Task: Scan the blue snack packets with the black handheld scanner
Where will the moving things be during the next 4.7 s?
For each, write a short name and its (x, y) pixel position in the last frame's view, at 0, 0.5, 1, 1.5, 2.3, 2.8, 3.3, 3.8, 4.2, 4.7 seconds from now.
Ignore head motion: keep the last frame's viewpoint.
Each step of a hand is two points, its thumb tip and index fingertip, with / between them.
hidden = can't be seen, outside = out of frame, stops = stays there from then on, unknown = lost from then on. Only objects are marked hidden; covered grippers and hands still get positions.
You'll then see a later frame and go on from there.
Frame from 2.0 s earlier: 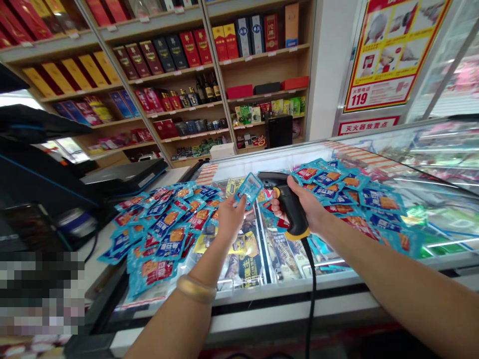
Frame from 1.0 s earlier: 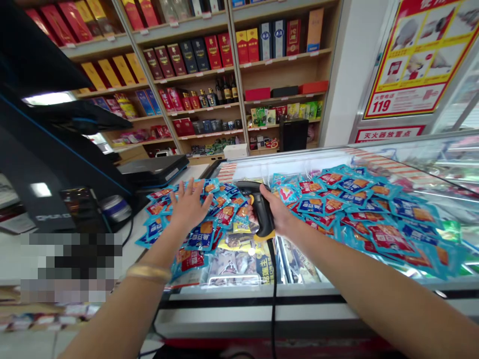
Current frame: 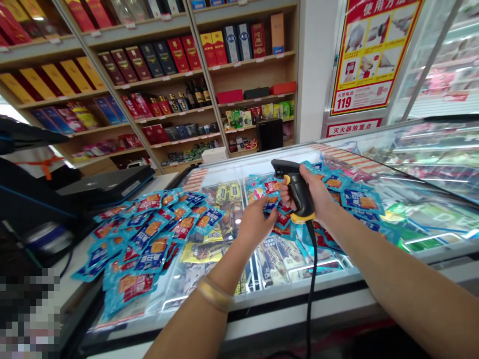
black and yellow handheld scanner: (297, 188) (293, 197) (291, 202) (269, 199) (243, 203) (309, 184) (311, 182) (295, 200) (294, 202) (261, 198)
blue snack packet: (271, 202) (240, 190) (243, 190) (189, 179) (167, 196) (152, 206) (152, 206) (152, 206) (152, 206) hidden
blue snack packet with red label: hidden hidden hidden hidden (284, 206) (287, 204) (279, 196) (242, 191) (245, 193) (174, 178)
left hand: (275, 210)/(273, 199) (232, 194)/(238, 194) (232, 193)/(239, 194) (186, 182)/(195, 175) (180, 208)/(172, 193) (293, 213)/(278, 191) (281, 203)/(271, 188) (231, 191)/(245, 195) (235, 192)/(249, 197) (175, 189)/(174, 178)
right hand: (298, 167)/(287, 180) (289, 172)/(281, 187) (285, 175)/(277, 191) (265, 173)/(255, 188) (240, 180)/(228, 195) (309, 162)/(298, 173) (313, 158)/(299, 171) (286, 175)/(279, 188) (285, 176)/(278, 192) (257, 173)/(247, 189)

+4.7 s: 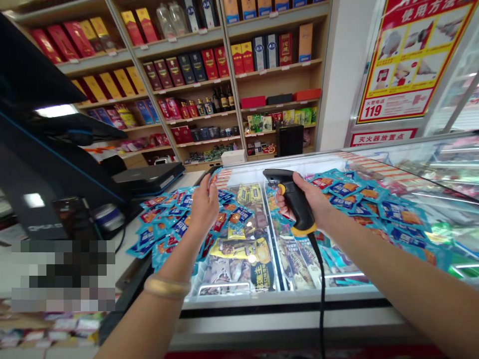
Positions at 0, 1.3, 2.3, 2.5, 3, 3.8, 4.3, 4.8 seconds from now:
black and yellow handheld scanner: (295, 199) (342, 195) (338, 210) (339, 210) (328, 198) (284, 196) (343, 194) (341, 195)
blue snack packet with red label: (215, 174) (216, 214) (216, 214) (216, 214) (216, 214) hidden hidden hidden
blue snack packet with red label: hidden (312, 217) (290, 191) (290, 190) (257, 174) (223, 196) (203, 208) (203, 208)
blue snack packet with red label: (311, 229) (311, 229) (311, 229) (311, 229) (311, 229) (311, 229) (310, 229) (301, 217)
left hand: (214, 184)/(211, 174) (318, 227)/(301, 201) (277, 192)/(287, 200) (277, 192)/(288, 201) (249, 182)/(251, 177) (228, 205)/(223, 191) (312, 247)/(311, 212) (305, 224)/(309, 219)
right hand: (291, 175)/(282, 189) (341, 174)/(331, 184) (328, 182)/(318, 194) (327, 182)/(317, 195) (324, 172)/(314, 185) (281, 173)/(271, 187) (342, 174)/(333, 182) (342, 174)/(331, 183)

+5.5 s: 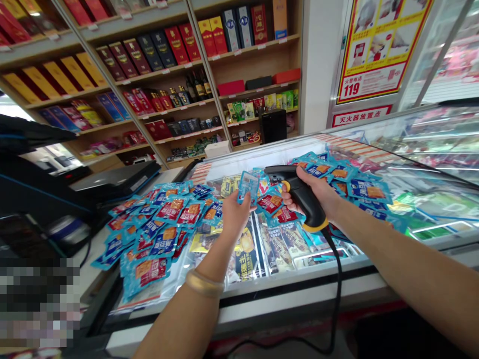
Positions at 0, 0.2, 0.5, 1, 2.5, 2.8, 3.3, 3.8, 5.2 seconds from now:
black and yellow handheld scanner: (304, 196) (303, 198) (304, 198) (264, 193) (307, 181) (300, 189) (300, 196) (299, 195) (288, 179)
blue snack packet with red label: (249, 187) (249, 188) (249, 188) (192, 175) (170, 204) (170, 204) (170, 204) (170, 204) hidden
blue snack packet with red label: (270, 202) (270, 202) (270, 202) hidden (267, 197) (246, 189) (248, 189) (249, 189) (162, 200)
left hand: (253, 192)/(250, 195) (254, 193)/(251, 198) (253, 192)/(252, 196) (190, 190)/(194, 176) (273, 200)/(264, 187) (237, 185)/(253, 189) (240, 184)/(254, 188) (241, 184)/(255, 189) (244, 194)/(234, 175)
right hand: (294, 170)/(286, 185) (293, 170)/(285, 187) (292, 171)/(285, 187) (260, 166)/(249, 183) (303, 158)/(294, 171) (295, 164)/(287, 179) (289, 167)/(282, 185) (290, 169)/(282, 186) (286, 156)/(275, 169)

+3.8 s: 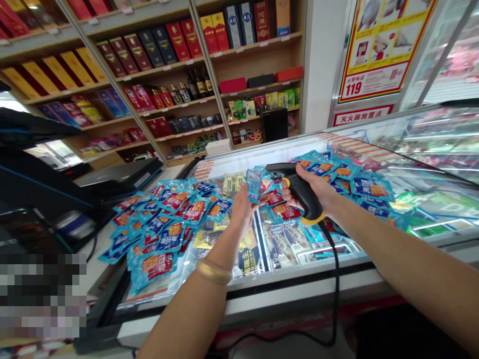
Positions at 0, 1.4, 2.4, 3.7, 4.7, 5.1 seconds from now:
black and yellow handheld scanner: (303, 192) (293, 176) (306, 183) (290, 189) (293, 178) (316, 177)
blue snack packet with red label: (254, 185) (167, 196) (167, 196) hidden hidden hidden
blue snack packet with red label: (274, 197) (274, 197) (251, 184) (223, 167) (176, 199) (176, 199)
left hand: (245, 181)/(258, 186) (248, 191)/(239, 173) (241, 182)/(247, 195) (219, 176)/(223, 171) (239, 191)/(231, 175) (292, 222)/(285, 195)
right hand: (294, 167)/(286, 183) (290, 153)/(280, 167) (303, 160)/(293, 173) (282, 166)/(275, 179) (290, 155)/(280, 169) (315, 157)/(305, 169)

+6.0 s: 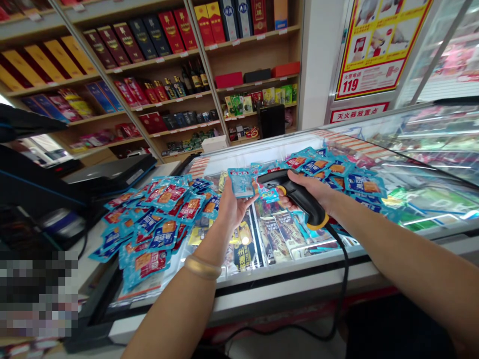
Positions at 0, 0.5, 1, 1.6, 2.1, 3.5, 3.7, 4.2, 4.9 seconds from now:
black and yellow handheld scanner: (302, 197) (303, 194) (248, 196) (304, 167) (318, 172) (310, 186) (284, 186) (257, 200) (325, 169)
blue snack packet with red label: hidden hidden hidden hidden (291, 197) (234, 165) (196, 168) hidden hidden
left hand: (229, 177)/(244, 176) (227, 174)/(240, 177) (199, 202)/(201, 194) (243, 192)/(240, 178) (297, 210)/(290, 188) (230, 170)/(238, 166) (200, 177)/(198, 167) (197, 198)/(192, 188) (281, 182)/(277, 168)
right hand: (284, 172)/(283, 190) (287, 169)/(283, 185) (247, 173)/(238, 188) (301, 145)/(292, 158) (317, 150)/(306, 161) (301, 161)/(293, 175) (276, 160)/(267, 175) (253, 175)/(245, 191) (322, 147)/(313, 160)

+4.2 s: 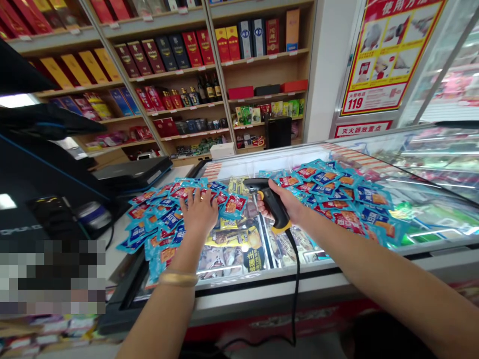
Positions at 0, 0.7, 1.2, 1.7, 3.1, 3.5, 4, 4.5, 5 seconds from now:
black and yellow handheld scanner: (272, 203) (336, 179) (327, 186) (318, 194) (262, 204) (312, 180) (378, 177) (321, 177) (315, 184)
blue snack packet with red label: hidden (286, 179) (274, 187) (265, 189) hidden hidden hidden hidden hidden
blue snack packet with red label: hidden (346, 221) (346, 221) (346, 221) (346, 221) (351, 226) (356, 231) (298, 216) (291, 216)
left hand: (214, 199)/(209, 190) (292, 189)/(287, 176) (281, 188)/(278, 194) (272, 191)/(266, 195) (213, 201)/(205, 190) (264, 194)/(256, 173) (372, 249)/(362, 215) (303, 232)/(311, 207) (291, 210)/(283, 188)
right hand: (268, 181)/(262, 195) (333, 159)/(324, 170) (323, 163)/(314, 175) (309, 172)/(304, 186) (256, 183)/(250, 197) (310, 159)/(301, 171) (379, 155)/(366, 167) (321, 157)/(312, 167) (315, 164)/(307, 176)

